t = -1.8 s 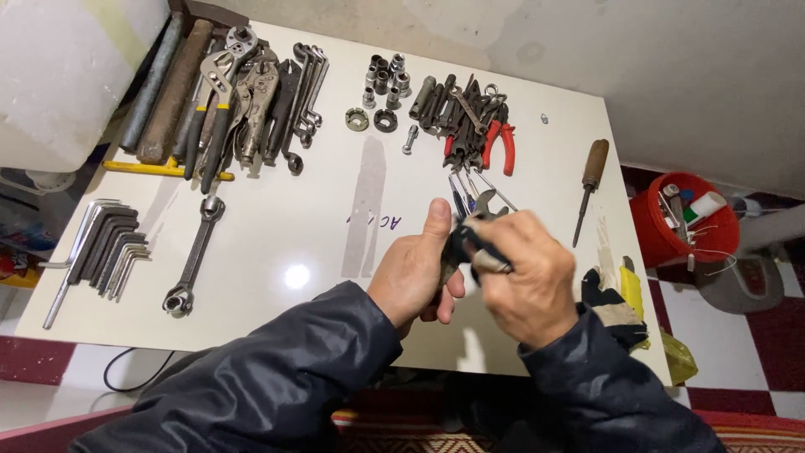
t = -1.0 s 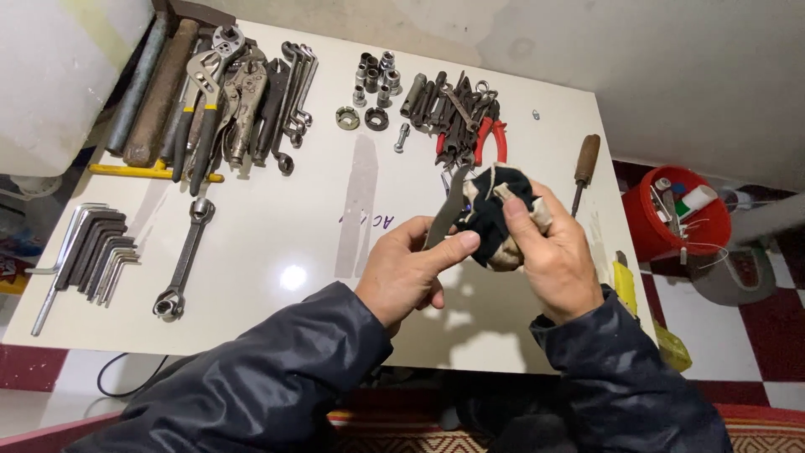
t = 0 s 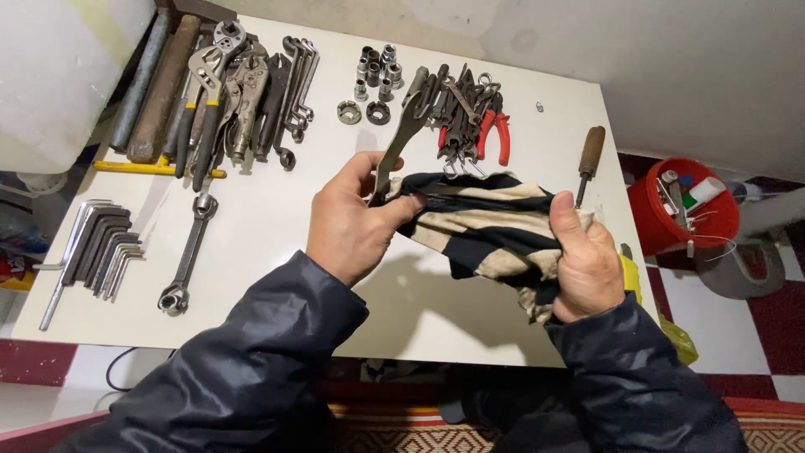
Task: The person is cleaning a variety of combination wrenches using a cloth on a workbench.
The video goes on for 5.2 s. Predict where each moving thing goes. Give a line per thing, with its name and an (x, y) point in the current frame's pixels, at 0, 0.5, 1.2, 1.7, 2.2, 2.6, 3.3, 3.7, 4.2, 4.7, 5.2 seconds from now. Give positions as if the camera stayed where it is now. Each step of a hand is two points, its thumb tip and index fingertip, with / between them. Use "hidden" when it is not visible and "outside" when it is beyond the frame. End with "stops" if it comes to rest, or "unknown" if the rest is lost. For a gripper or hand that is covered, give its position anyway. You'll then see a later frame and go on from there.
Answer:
flat dark metal wrench: (387, 164) (404, 219) (352, 174) (370, 185) (390, 230) (409, 219) (437, 249) (456, 268) (437, 260) (461, 246) (478, 249)
black and beige striped cloth: (488, 233) (482, 241) (474, 213) (436, 262) (408, 281) (428, 260) (481, 220) (494, 227) (475, 274) (524, 205) (518, 207)
left hand: (418, 197)/(398, 168) (455, 236)/(420, 233) (387, 190)/(371, 175) (392, 218)/(383, 192) (402, 262)/(390, 244) (435, 231)/(419, 239) (452, 227)/(445, 278) (467, 220)/(474, 275) (440, 225)/(433, 277) (440, 221)/(463, 266) (481, 264)/(479, 282)
right hand: (559, 183)/(531, 213) (510, 209)/(472, 209) (533, 205)/(552, 224) (479, 254)/(500, 258) (442, 291)/(440, 277) (453, 244)/(446, 221) (467, 264)/(463, 217) (487, 204)/(495, 191) (464, 239)/(464, 239) (538, 174)/(525, 170) (493, 193)/(502, 185)

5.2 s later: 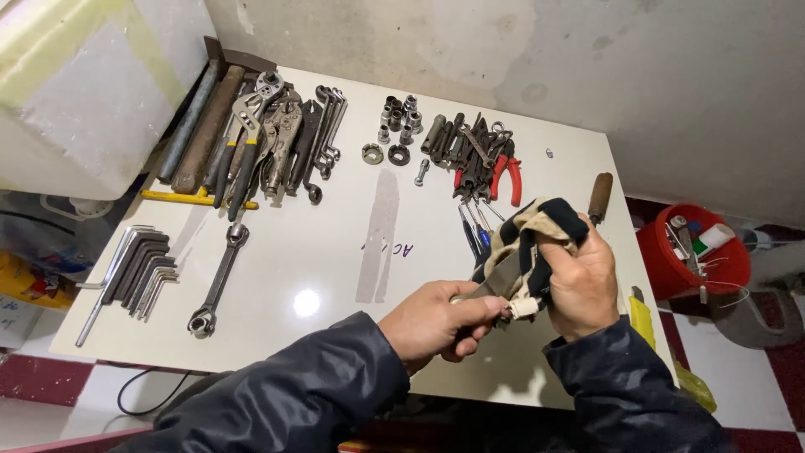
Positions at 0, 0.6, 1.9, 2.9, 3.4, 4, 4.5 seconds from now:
flat dark metal wrench: (493, 284) (476, 286) (479, 287) (471, 277) (470, 290) (481, 270) (471, 259)
black and beige striped cloth: (531, 247) (501, 259) (506, 275) (511, 286) (506, 309) (513, 289) (510, 289)
left hand: (496, 299)/(494, 316) (479, 303)/(458, 318) (470, 288)/(481, 283) (465, 278)/(465, 286) (450, 290)/(448, 296) (466, 281)/(459, 293) (458, 266)/(456, 253)
right hand: (508, 233)/(516, 226) (509, 240)/(512, 239) (504, 264)/(503, 235) (507, 251)/(512, 244) (494, 278)/(498, 263) (532, 246)/(537, 233) (513, 267)/(516, 248)

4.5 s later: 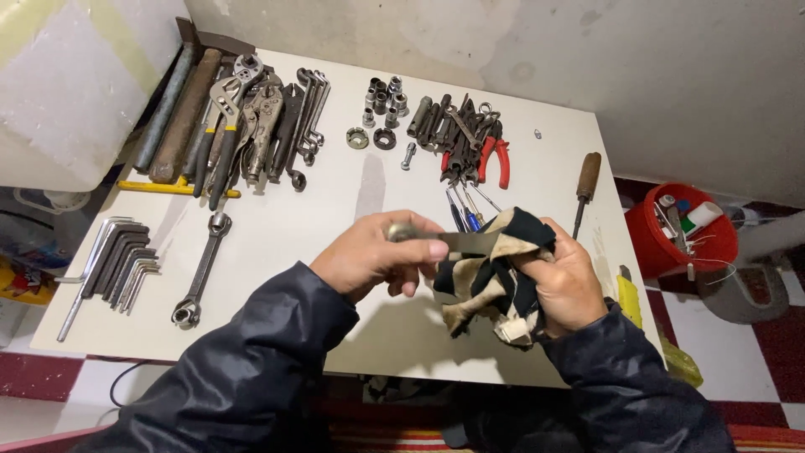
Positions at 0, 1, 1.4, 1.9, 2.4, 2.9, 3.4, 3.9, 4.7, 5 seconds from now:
flat dark metal wrench: (459, 243) (473, 236) (466, 255) (460, 278) (470, 269) hidden hidden hidden (465, 243) (444, 231)
black and beige striped cloth: (498, 272) (443, 261) (518, 241) (502, 250) (513, 244) (478, 245) (476, 247) (480, 241) (497, 245) (517, 234)
left hand: (445, 250)/(444, 238) (466, 284)/(468, 299) (465, 284)/(469, 301) (463, 300)/(469, 316) (468, 291)/(477, 305) (461, 247)/(470, 303) (458, 245)/(472, 302) (473, 248)/(468, 312) (451, 233)/(469, 289) (437, 260)/(440, 260)
right hand: (501, 250)/(504, 231) (454, 268)/(461, 246) (520, 208)/(515, 213) (483, 234)/(513, 217) (516, 223)/(505, 222) (463, 251)/(481, 220) (459, 252)/(465, 235) (471, 234)/(475, 244) (479, 231)/(482, 229) (507, 225)/(503, 211)

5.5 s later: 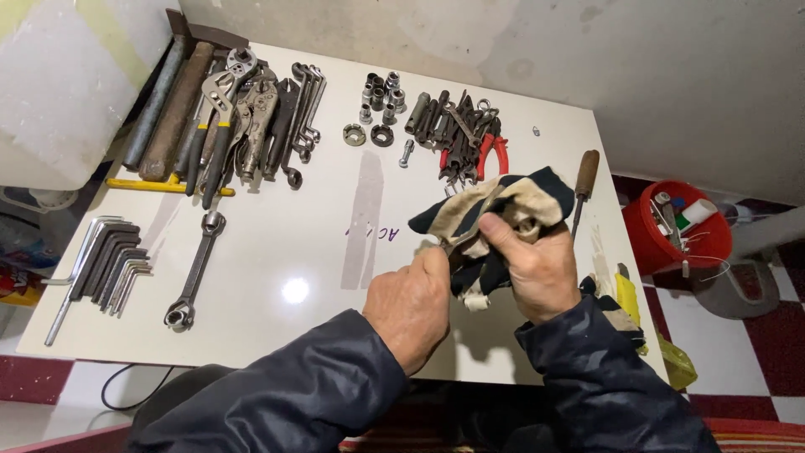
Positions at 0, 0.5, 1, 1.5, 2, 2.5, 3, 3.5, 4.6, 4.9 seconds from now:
flat dark metal wrench: (445, 252) hidden hidden hidden hidden (464, 260) (466, 251) (445, 270) (451, 231) (446, 235)
black and beige striped cloth: (493, 226) (469, 229) (487, 249) (494, 254) (498, 245) (521, 225) (525, 244) (494, 301) (485, 286) (479, 283)
left hand: (430, 280)/(432, 279) (426, 290)/(432, 291) (428, 304)/(438, 300) (437, 303)/(445, 301) (427, 307)/(436, 306) (466, 277)/(474, 278) (451, 263)/(457, 264) (437, 258)/(423, 251) (453, 233)/(445, 230) (451, 239)/(452, 262)
right hand: (467, 211)/(477, 203) (455, 230)/(475, 193) (507, 202)/(470, 204) (520, 204)/(508, 236) (513, 211)/(502, 200) (548, 197)/(528, 177) (510, 228)/(522, 206) (463, 304)/(464, 274) (454, 274)/(468, 232) (453, 274)/(466, 234)

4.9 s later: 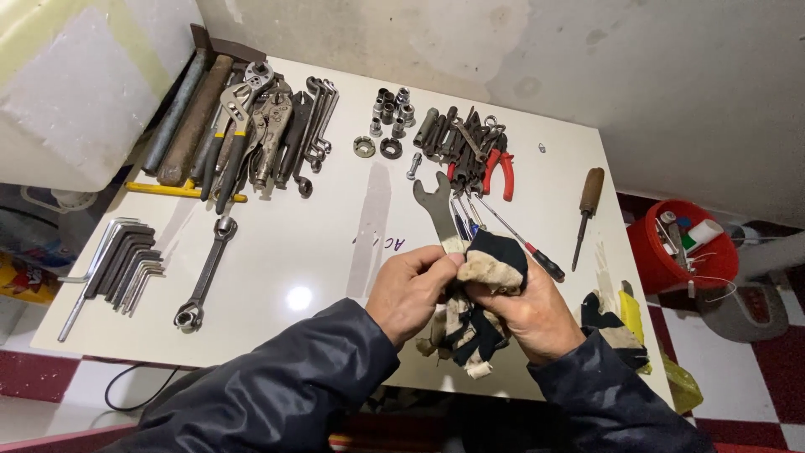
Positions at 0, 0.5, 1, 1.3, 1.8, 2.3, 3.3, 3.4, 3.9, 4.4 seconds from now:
flat dark metal wrench: (452, 249) (459, 240) (489, 267) (484, 272) (487, 268) (488, 268) (474, 263) (473, 259) (469, 260) (478, 251)
black and beige striped cloth: (483, 297) (510, 257) (525, 253) (530, 267) (527, 260) (528, 251) (557, 253) (548, 256) (543, 247) (490, 276)
left hand: (456, 253)/(457, 276) (459, 261)/(464, 272) (481, 290)/(488, 305) (473, 286)/(475, 303) (477, 284)/(484, 298) (481, 285)/(488, 304) (463, 270)/(465, 290) (462, 271)/(468, 286) (461, 273)/(471, 286) (477, 252)/(469, 289)
right hand: (458, 287)/(471, 248) (511, 239)/(505, 219) (501, 240)/(517, 218) (492, 262)/(511, 241) (521, 229)/(525, 217) (526, 228)/(538, 212) (570, 219)/(572, 206) (576, 202)/(541, 210) (544, 208)/(546, 201) (461, 270)/(468, 266)

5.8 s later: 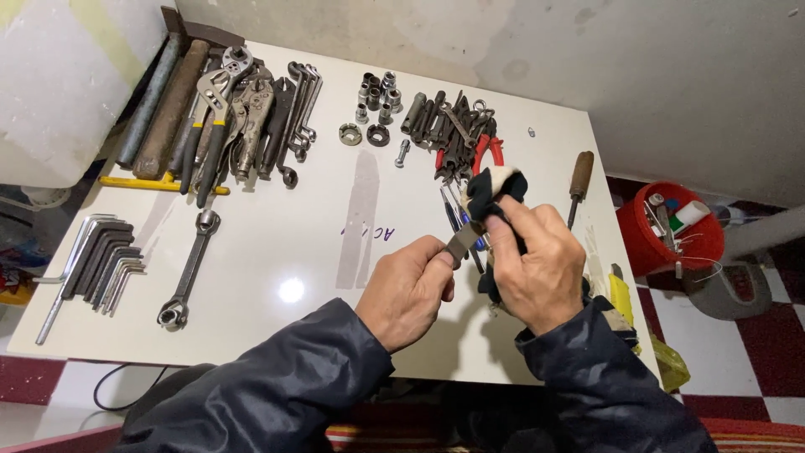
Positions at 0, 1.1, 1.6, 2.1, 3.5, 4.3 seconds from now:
black and beige striped cloth: (496, 214) (521, 240) (446, 250) (454, 246) (466, 362) (481, 259)
left hand: (441, 258)/(452, 280) (449, 231)/(467, 283) (405, 215)/(445, 279) (405, 206)/(446, 268) (429, 225)/(459, 228) (450, 235)/(470, 268)
right hand: (496, 217)/(493, 202) (529, 204)/(534, 189) (446, 264)/(439, 261) (458, 255)/(451, 255) (436, 290)/(433, 286) (484, 240)/(479, 226)

